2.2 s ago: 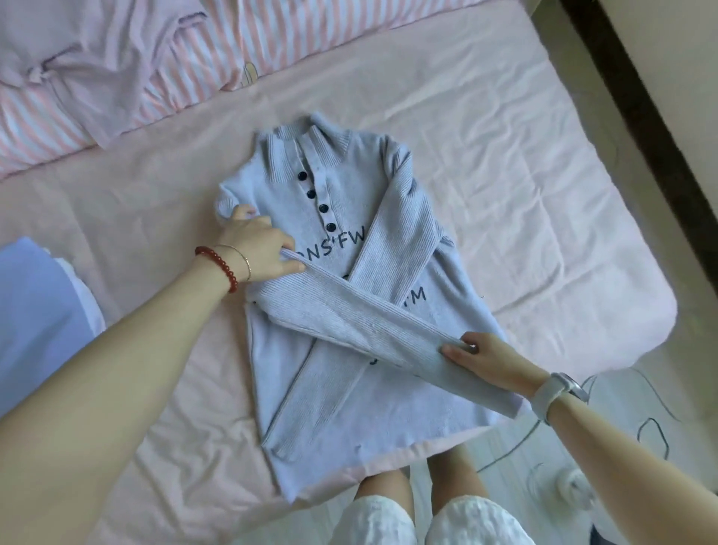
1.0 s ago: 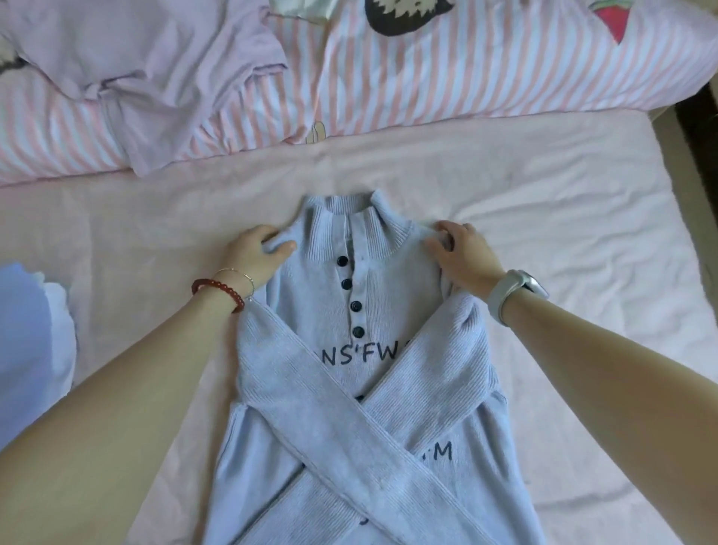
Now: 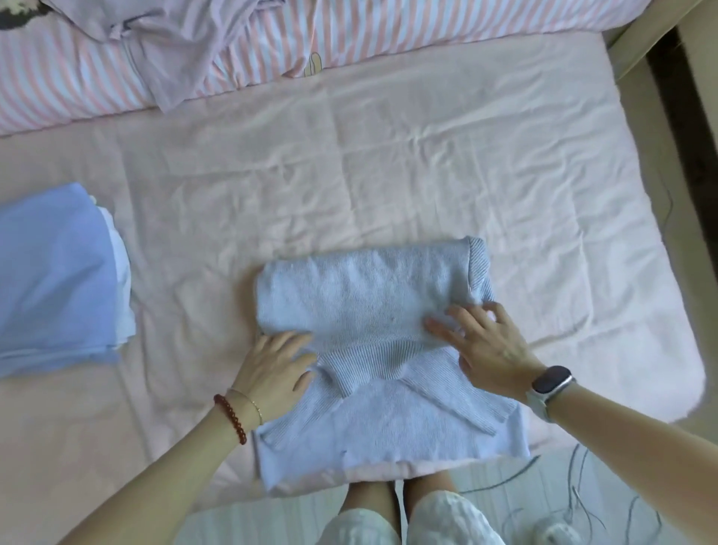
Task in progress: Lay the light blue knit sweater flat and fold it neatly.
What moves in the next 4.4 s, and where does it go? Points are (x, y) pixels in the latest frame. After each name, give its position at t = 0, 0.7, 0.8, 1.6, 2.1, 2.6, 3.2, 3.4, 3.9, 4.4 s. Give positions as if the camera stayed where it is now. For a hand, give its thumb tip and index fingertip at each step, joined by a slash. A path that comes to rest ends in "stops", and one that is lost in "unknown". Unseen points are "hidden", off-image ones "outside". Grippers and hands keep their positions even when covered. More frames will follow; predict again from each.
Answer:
light blue knit sweater: (376, 354) (377, 354) (378, 354) (379, 351) (381, 353) (380, 242) (378, 290) stops
left hand: (307, 382)/(307, 374) (346, 348)/(339, 306) (348, 360)/(341, 317) (336, 312)/(341, 282) (302, 285)/(294, 272) (271, 182)/(261, 162) (311, 331)/(307, 322) (355, 293)/(345, 257) (343, 280)/(322, 247) (405, 297)/(390, 254)
right hand: (471, 357)/(433, 321) (433, 317)/(437, 311) (436, 321)/(444, 329) (412, 305)/(406, 295) (444, 275)/(438, 253) (488, 171)/(493, 152) (461, 334)/(458, 318) (411, 295)/(402, 260) (448, 263)/(454, 234) (463, 283)/(473, 272)

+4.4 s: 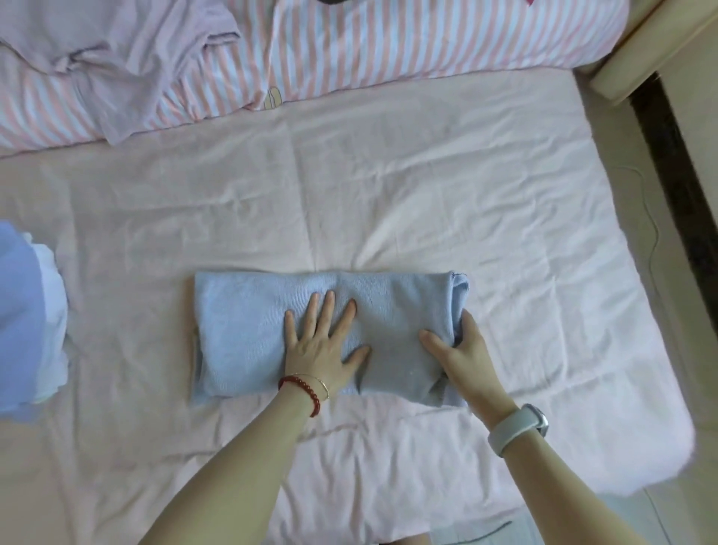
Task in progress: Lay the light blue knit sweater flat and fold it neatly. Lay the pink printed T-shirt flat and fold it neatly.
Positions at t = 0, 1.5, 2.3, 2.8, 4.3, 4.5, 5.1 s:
light blue knit sweater: (333, 335) (259, 331) (249, 337) outside outside stops
left hand: (364, 343)/(349, 296) (206, 345)/(199, 318) (182, 317)/(194, 315) outside outside outside (180, 203)/(168, 164)
right hand: (421, 332)/(433, 320) (236, 325)/(237, 296) (278, 317)/(303, 284) outside outside (60, 376)/(77, 344) (296, 242)/(301, 203)

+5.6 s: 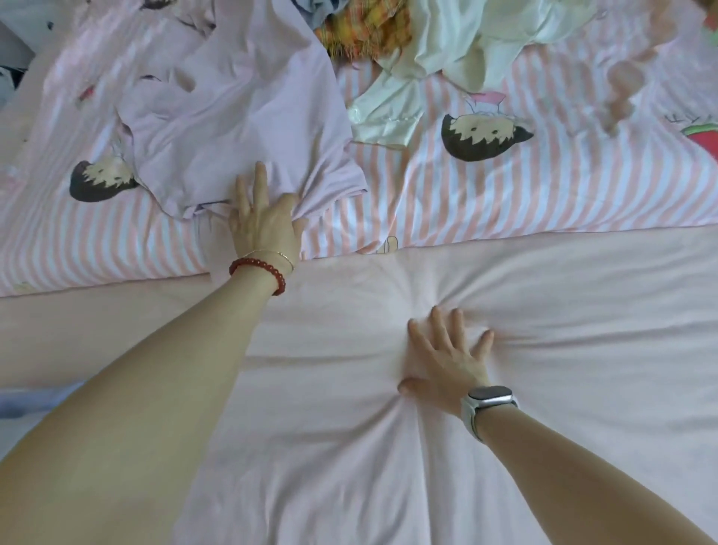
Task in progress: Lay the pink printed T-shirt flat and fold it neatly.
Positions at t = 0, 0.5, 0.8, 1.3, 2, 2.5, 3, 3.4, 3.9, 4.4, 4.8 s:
pink printed T-shirt: (241, 112) (221, 204) (258, 396) (386, 536) outside (411, 498) (375, 535) outside hidden hidden hidden
left hand: (295, 215)/(288, 195) (288, 368)/(275, 404) outside outside/(295, 469) (260, 519)/(260, 484) (232, 458)/(232, 473) (145, 514)/(165, 494) outside unknown
right hand: (401, 379)/(410, 316) (392, 307)/(391, 312) outside outside (455, 521)/(440, 476) (311, 337)/(263, 311) (305, 395)/(306, 370) outside unknown

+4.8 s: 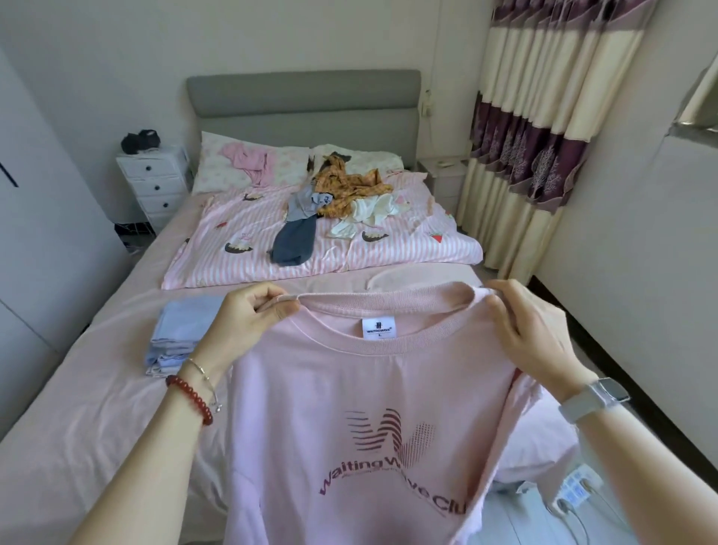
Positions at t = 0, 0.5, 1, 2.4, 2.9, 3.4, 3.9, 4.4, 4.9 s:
pink printed T-shirt: (381, 438) (378, 285) (373, 349) (404, 324) (408, 320) (399, 328) (392, 328) (382, 344) (380, 343)
left hand: (298, 305)/(294, 304) (333, 219)/(314, 207) (370, 341)/(360, 330) (443, 297)/(437, 288) (454, 298)/(453, 289) (453, 315)/(452, 311) (376, 315)/(381, 326) (390, 301)/(390, 302) (384, 309)/(378, 300)
right hand: (492, 296)/(483, 285) (406, 215)/(409, 204) (403, 342)/(405, 330) (491, 320)/(495, 321) (496, 331)/(497, 339) (490, 323)/(490, 326) (414, 322)/(408, 315) (428, 352)/(419, 337) (420, 347)/(414, 344)

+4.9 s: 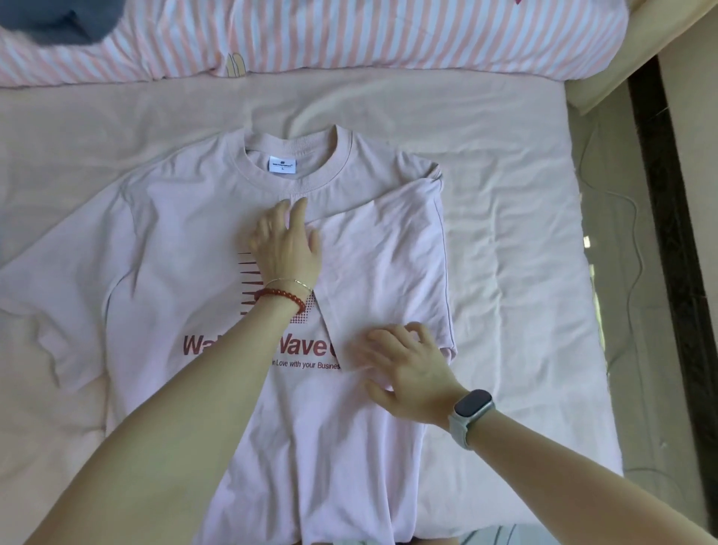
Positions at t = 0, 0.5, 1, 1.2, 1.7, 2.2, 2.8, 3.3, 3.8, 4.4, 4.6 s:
pink printed T-shirt: (275, 348) (280, 349) (256, 347) (200, 347) (259, 338) (244, 344) (241, 343) (262, 339) (261, 316) (266, 300) (245, 324)
left hand: (311, 231)/(301, 200) (182, 302)/(170, 279) (42, 317)/(36, 314) outside (123, 314)/(108, 283) (112, 339)/(96, 304) (129, 307)/(132, 274) (197, 324)/(196, 282) (199, 218)/(193, 196) (168, 140)/(167, 138) (127, 179)/(130, 171)
right hand: (366, 374)/(360, 349) (282, 339)/(274, 294) (197, 346)/(187, 314) (206, 317)/(200, 301) (218, 246)/(230, 251) (235, 218)/(234, 230) (215, 286)/(215, 277) (233, 310)/(234, 275) (293, 224)/(292, 200) (382, 161)/(392, 164) (378, 202)/(393, 206)

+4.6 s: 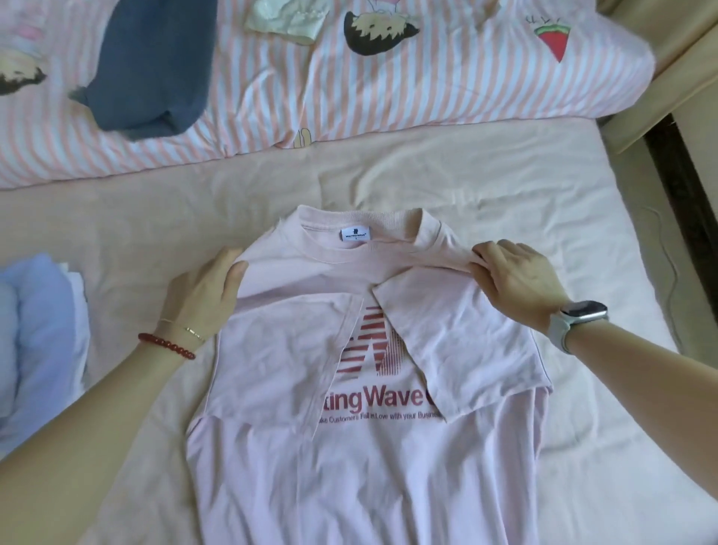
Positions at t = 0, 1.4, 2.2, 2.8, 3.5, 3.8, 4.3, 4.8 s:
pink printed T-shirt: (370, 388) (375, 476) (381, 347) (373, 356) (370, 359) (382, 353) (386, 352) (392, 353)
left hand: (241, 259)/(234, 249) (243, 363)/(241, 352) (186, 328)/(211, 311) (222, 400)/(213, 371) (394, 324)/(384, 283) (393, 302)/(381, 270) (460, 371)/(442, 330) (435, 407)/(427, 363)
right hand: (475, 256)/(483, 257) (497, 343)/(496, 336) (563, 308)/(551, 298) (494, 440)/(485, 413) (531, 275)/(528, 274) (570, 284)/(567, 290) (560, 337)/(559, 340) (553, 343)/(547, 315)

